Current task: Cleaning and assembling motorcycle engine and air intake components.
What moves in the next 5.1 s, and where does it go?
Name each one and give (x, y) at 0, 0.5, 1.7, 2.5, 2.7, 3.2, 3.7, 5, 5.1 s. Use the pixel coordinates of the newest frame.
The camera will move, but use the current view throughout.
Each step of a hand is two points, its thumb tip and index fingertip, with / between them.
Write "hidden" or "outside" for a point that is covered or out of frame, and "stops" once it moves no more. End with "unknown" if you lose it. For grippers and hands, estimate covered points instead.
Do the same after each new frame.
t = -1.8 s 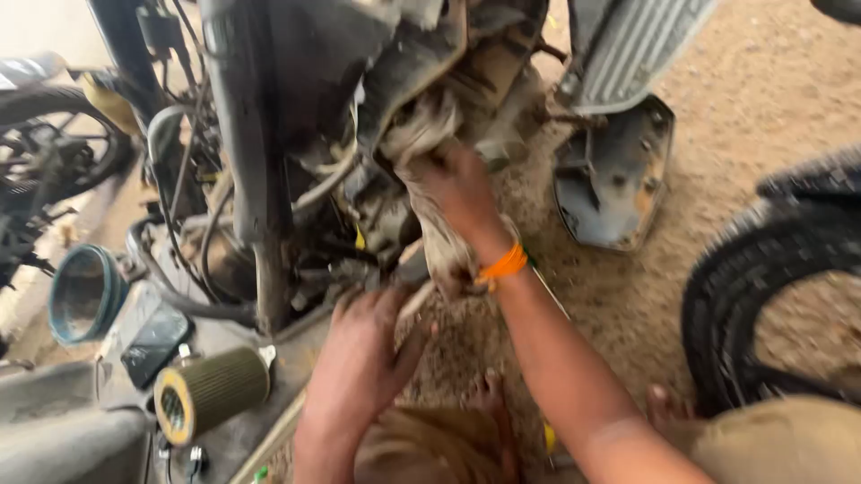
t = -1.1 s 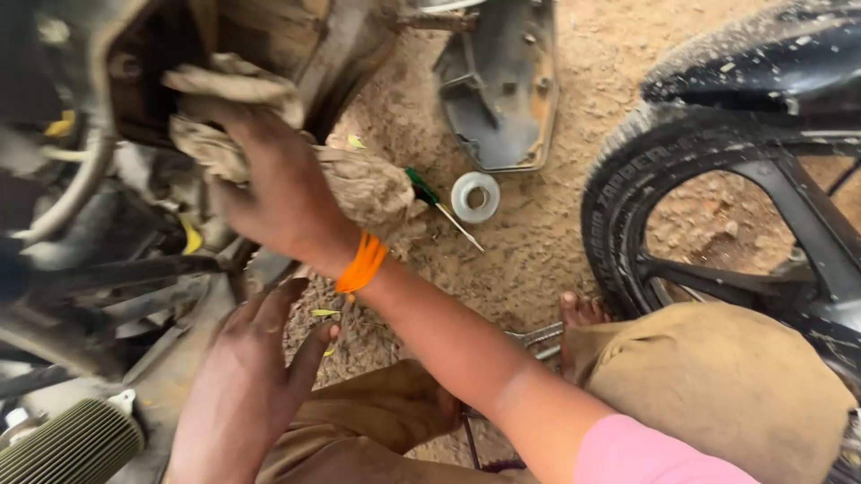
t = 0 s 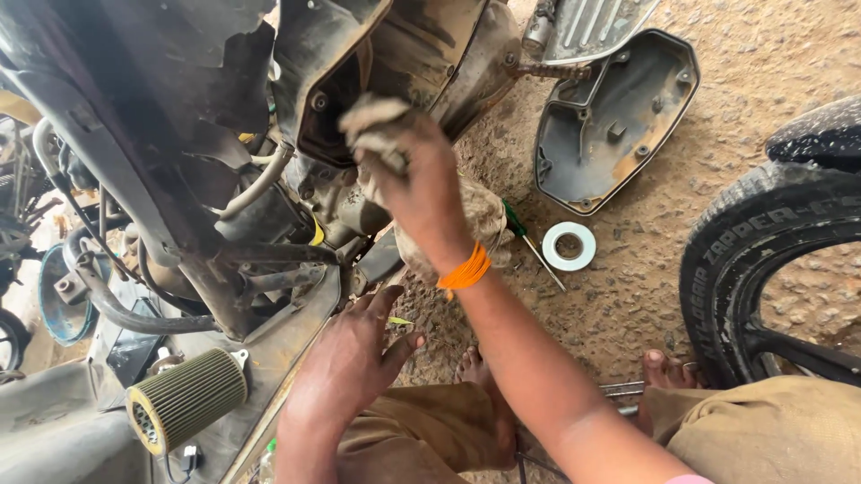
dirty beige cleaning rag: (444, 202) (451, 204) (473, 95) (432, 154) (405, 141) (478, 188) (414, 93) (470, 114) (449, 117)
left hand: (417, 341)/(390, 287) (420, 351)/(395, 292) (420, 372)/(397, 306) (429, 363)/(411, 309) (431, 354)/(407, 306) (424, 348)/(406, 300) (429, 359)/(408, 311) (424, 377)/(410, 321) (422, 377)/(406, 315)
right hand: (359, 151)/(357, 127) (327, 65)/(310, 16) (366, 80)/(371, 61) (372, 105)/(374, 84) (373, 117)/(367, 82) (366, 163)/(366, 119) (423, 136)/(429, 83) (409, 76)/(416, 58) (429, 108)/(408, 59)

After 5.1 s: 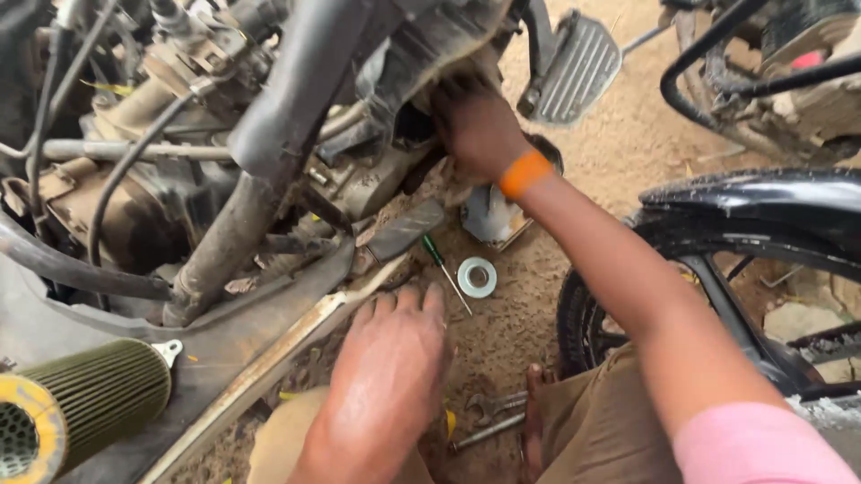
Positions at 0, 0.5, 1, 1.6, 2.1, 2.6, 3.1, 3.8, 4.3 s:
dirty beige cleaning rag: (455, 155) (453, 168) (476, 148) (502, 151) (485, 121) (479, 130) (473, 150) (516, 99) (493, 113)
left hand: (442, 356)/(432, 297) (420, 360)/(426, 299) (413, 368)/(421, 290) (420, 357)/(417, 290) (436, 353)/(437, 287) (434, 348)/(428, 289) (448, 337)/(431, 284) (409, 338)/(414, 294) (425, 330)/(420, 295)
right hand: (441, 143)/(434, 102) (427, 101)/(424, 88) (504, 95)/(510, 89) (522, 115)/(529, 122) (435, 109)/(441, 106) (438, 81)/(478, 40) (491, 84)/(488, 65) (500, 60)/(498, 45) (453, 109)/(469, 80)

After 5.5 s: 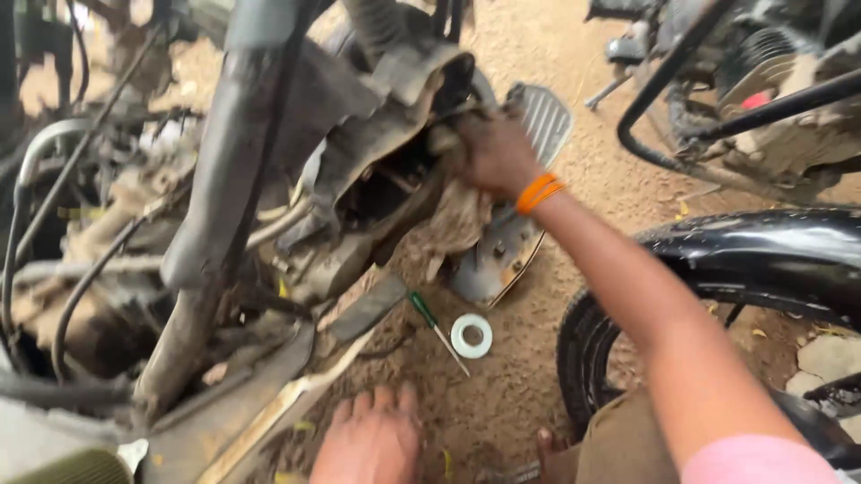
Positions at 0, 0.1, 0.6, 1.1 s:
left hand: (406, 428)/(405, 382) (403, 432)/(400, 382) (412, 423)/(410, 374) (434, 446)/(419, 382)
right hand: (444, 149)/(444, 131) (456, 142)/(458, 112) (452, 131)/(455, 104) (451, 150)/(450, 128)

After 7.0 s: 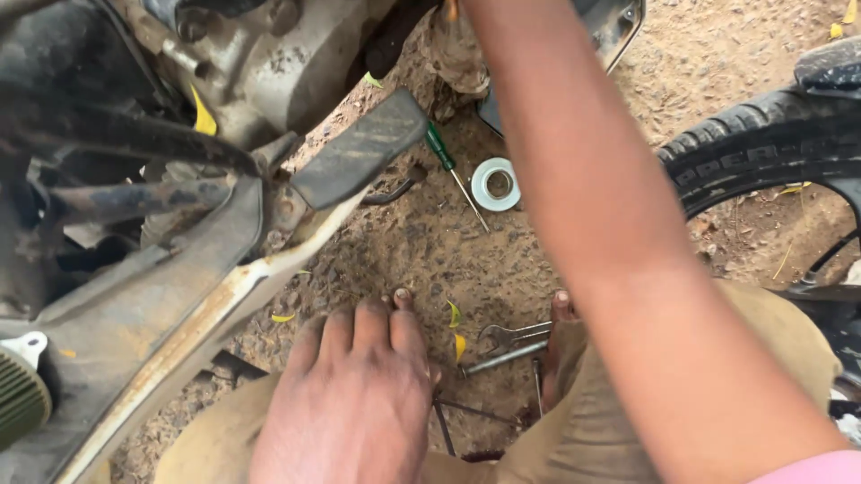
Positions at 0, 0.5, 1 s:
left hand: (425, 370)/(390, 300) (443, 391)/(395, 293) (431, 368)/(394, 281)

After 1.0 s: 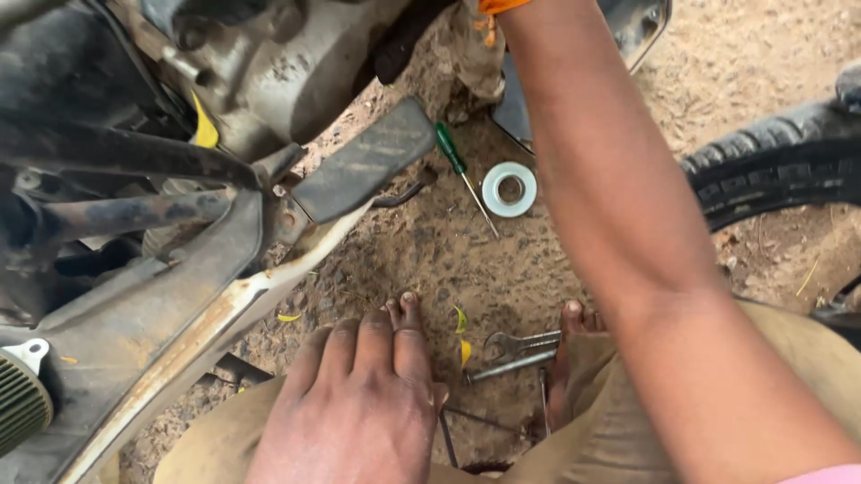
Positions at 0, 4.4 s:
dirty beige cleaning rag: (471, 54) (480, 33)
left hand: (431, 383)/(395, 295) (392, 359)/(400, 320)
right hand: (499, 2)/outside outside

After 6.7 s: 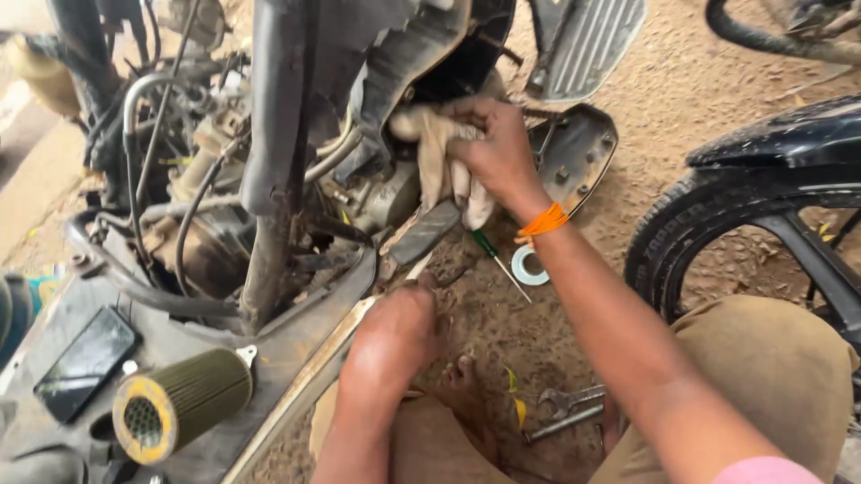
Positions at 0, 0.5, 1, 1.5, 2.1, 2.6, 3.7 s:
dirty beige cleaning rag: (441, 159) (419, 161) (477, 147) (474, 102) (433, 121) (420, 153) (444, 141)
right hand: (447, 149)/(434, 113) (432, 131)/(420, 112) (413, 112)/(419, 92) (387, 104)/(382, 88) (422, 79)/(418, 50) (388, 85)/(391, 66) (404, 69)/(412, 55)

